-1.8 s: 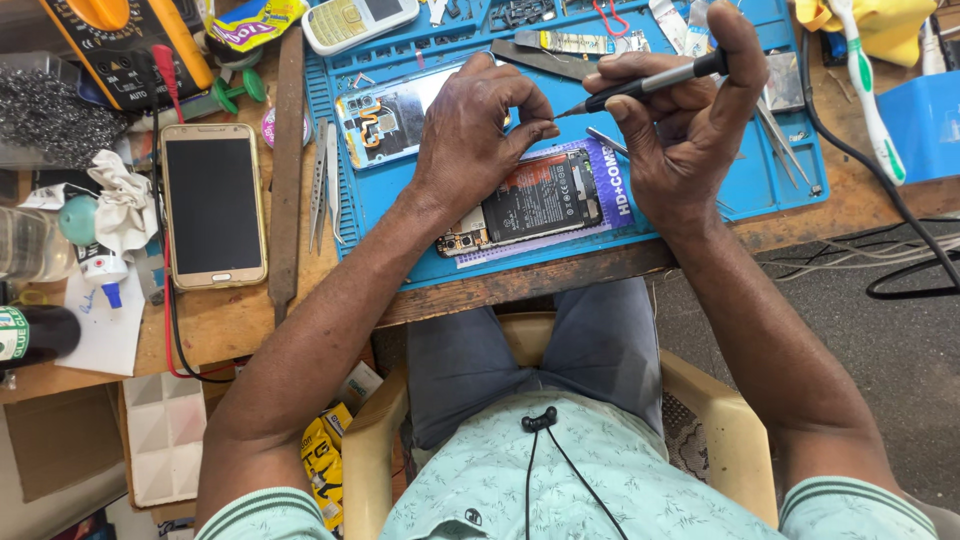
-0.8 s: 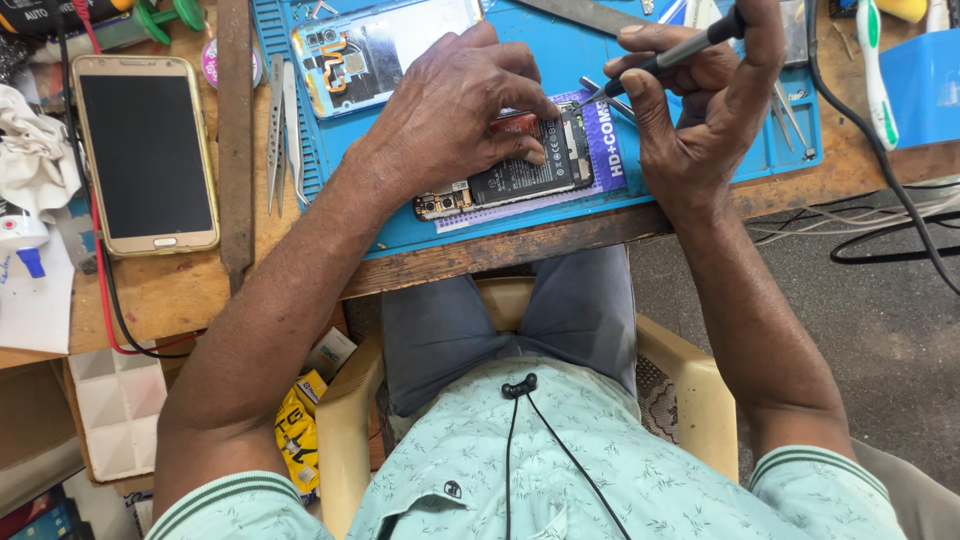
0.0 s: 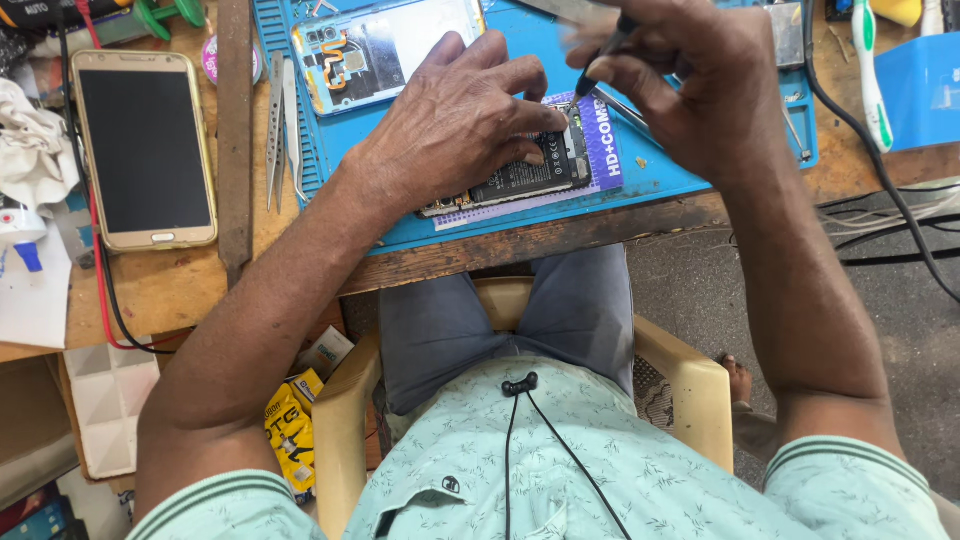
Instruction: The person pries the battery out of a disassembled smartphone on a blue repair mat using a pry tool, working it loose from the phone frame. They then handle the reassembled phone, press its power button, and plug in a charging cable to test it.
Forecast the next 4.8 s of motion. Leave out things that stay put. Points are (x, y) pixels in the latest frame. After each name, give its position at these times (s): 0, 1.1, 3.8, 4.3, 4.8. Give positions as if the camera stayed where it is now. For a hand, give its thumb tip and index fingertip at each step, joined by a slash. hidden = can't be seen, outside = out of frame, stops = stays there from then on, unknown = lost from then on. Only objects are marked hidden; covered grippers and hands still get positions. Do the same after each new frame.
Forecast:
black and silver precision screwdriver: (607, 52) (619, 39) outside (609, 4) (726, 131)
right hand: (581, 61)/(627, 7) (580, 69)/(625, 19) (613, 28)/outside (616, 13)/outside (693, 138)/(832, 109)

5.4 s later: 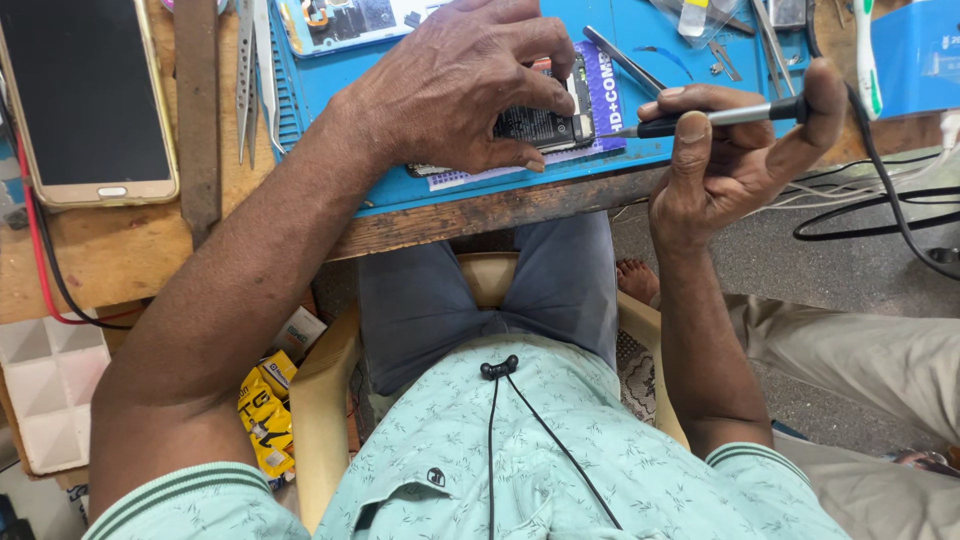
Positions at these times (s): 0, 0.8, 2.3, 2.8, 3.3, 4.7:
black and silver precision screwdriver: (717, 117) (704, 118) (731, 105) outside hidden outside
left hand: (527, 176)/(566, 111) (529, 174)/(569, 120) outside outside outside outside
right hand: (694, 123)/(819, 92) (682, 120)/(808, 87) (723, 102)/(836, 76) outside outside outside

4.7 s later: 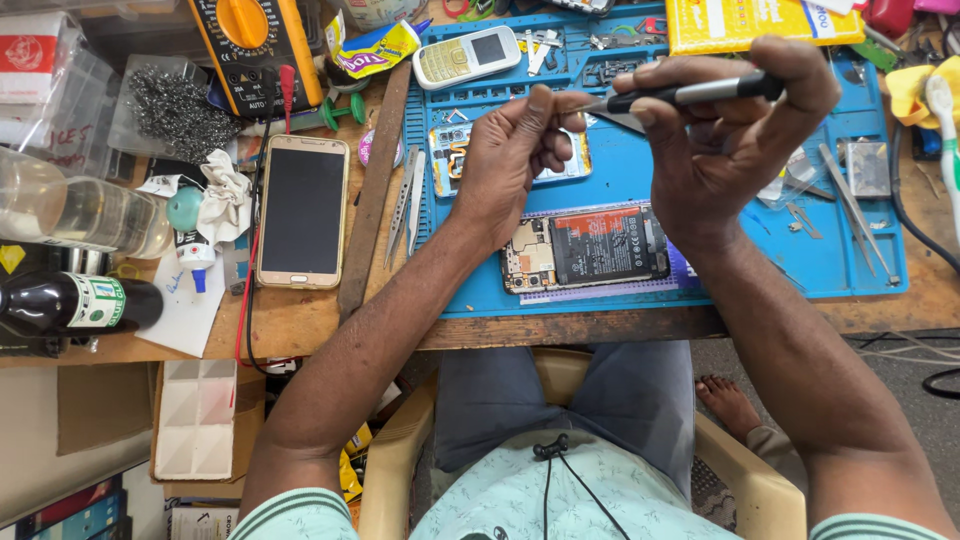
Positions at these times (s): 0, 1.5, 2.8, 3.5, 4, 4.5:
black and silver precision screwdriver: (687, 94) (756, 272) (723, 250) (717, 250) (732, 250) (727, 248)
left hand: (541, 98)/(584, 109) (612, 292)/(641, 264) (613, 287)/(651, 267) (615, 286)/(643, 265) stops
right hand: (637, 108)/(754, 56) (733, 270)/(843, 248) (683, 245)/(756, 210) (679, 250)/(736, 203) (681, 252)/(752, 205) (685, 246)/(747, 199)

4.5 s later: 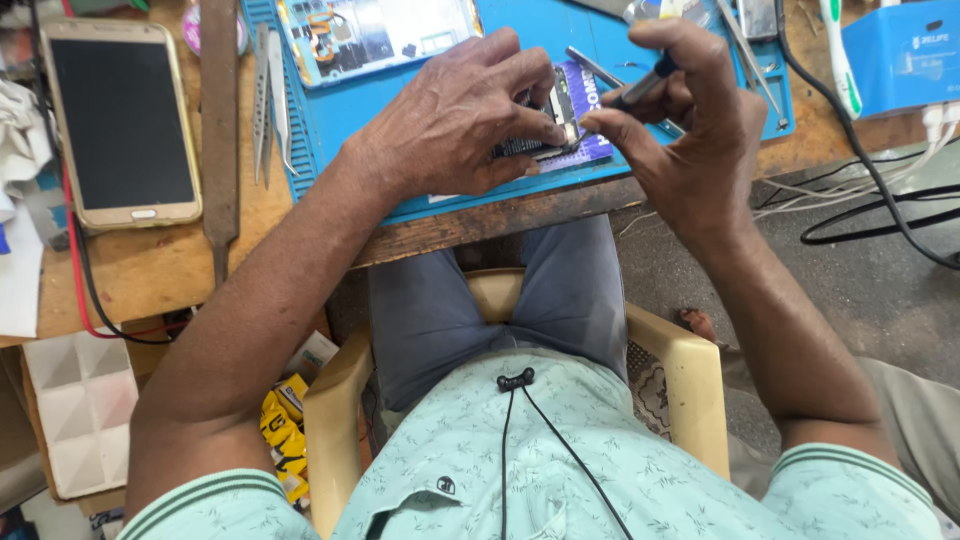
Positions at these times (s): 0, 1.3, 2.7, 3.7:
black and silver precision screwdriver: (634, 93) (574, 169) (681, 78) (681, 78)
black Redmi smartphone: (513, 129) (513, 129) (489, 126) (487, 134)
left hand: (529, 174)/(554, 143) (517, 178)/(544, 91) (424, 186)/(395, 82) (444, 103)/(456, 91)
right hand: (593, 114)/(649, 40) (596, 186)/(582, 162) (557, 165)/(547, 90) (602, 180)/(589, 159)

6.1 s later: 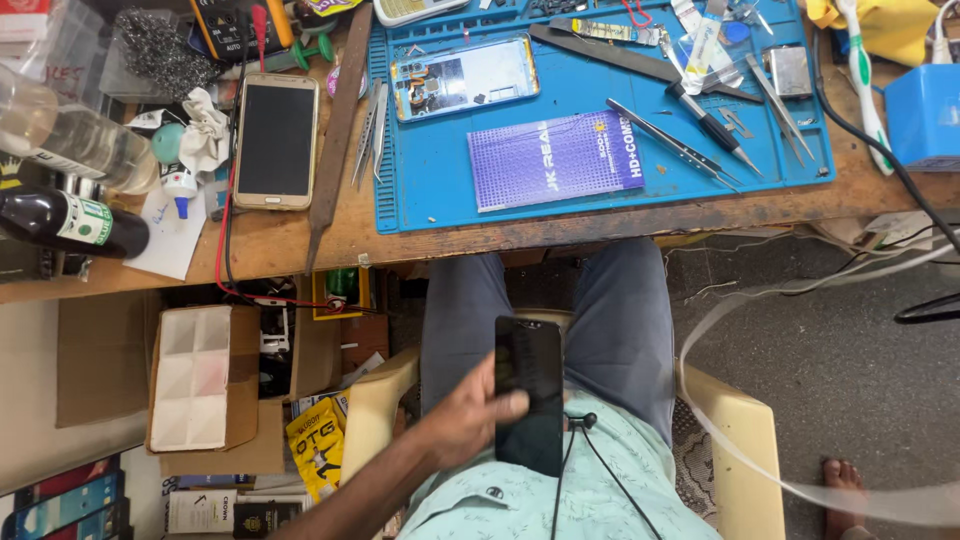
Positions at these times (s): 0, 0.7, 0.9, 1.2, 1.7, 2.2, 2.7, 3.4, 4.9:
black Redmi smartphone: (528, 395) (518, 158) (520, 155) (516, 154) (501, 150) (486, 147) (488, 130) (505, 151) (605, 142)
white charging cable: hidden (632, 288) (608, 240) (606, 235) (597, 226) (586, 230) (592, 232) (598, 245) (589, 290)
left hand: (524, 393)/(533, 341) (512, 175)/(519, 160) (513, 167)/(529, 162) (511, 167)/(523, 160) (512, 171)/(508, 150) (522, 185)/(488, 158) (525, 184)/(498, 141) (541, 207)/(511, 163) (558, 237)/(549, 164)

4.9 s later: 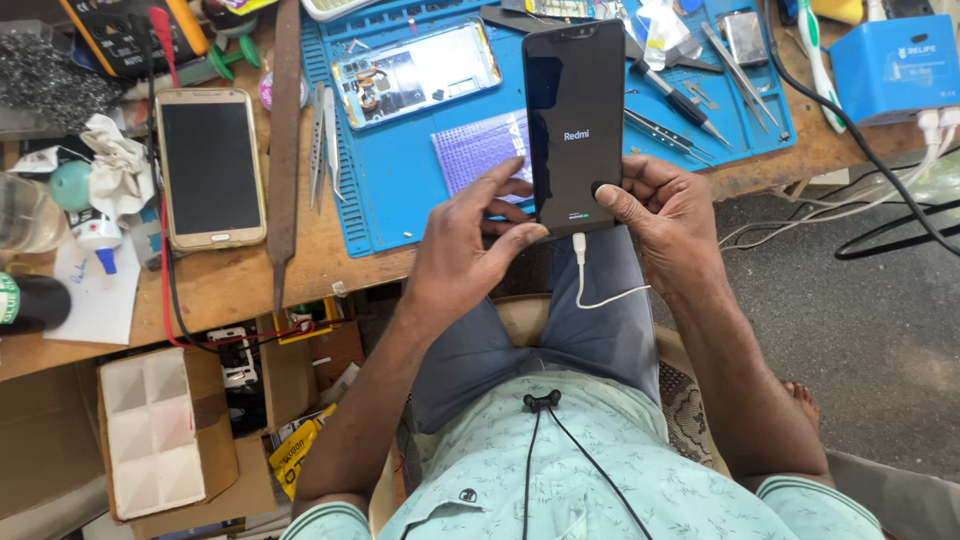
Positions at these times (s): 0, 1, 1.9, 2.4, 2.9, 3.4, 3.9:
black Redmi smartphone: (574, 127) (611, 119) (576, 142) (579, 143) (586, 131) (560, 174) (544, 141)
white charging cable: (582, 285) (613, 283) (619, 273) (615, 270) (623, 269) (601, 304) (585, 290)
left hand: (539, 232)/(520, 156) (481, 189)/(471, 148) (395, 163)/(350, 59) (397, 179)/(352, 92) (402, 269)/(363, 235) (449, 278)/(429, 240) (475, 236)/(465, 190)
right hand: (602, 195)/(599, 165) (625, 186)/(624, 149) (614, 182)/(608, 142) (609, 179)/(608, 135) (616, 175)/(623, 127) (590, 214)/(603, 162) (628, 138)/(635, 105)

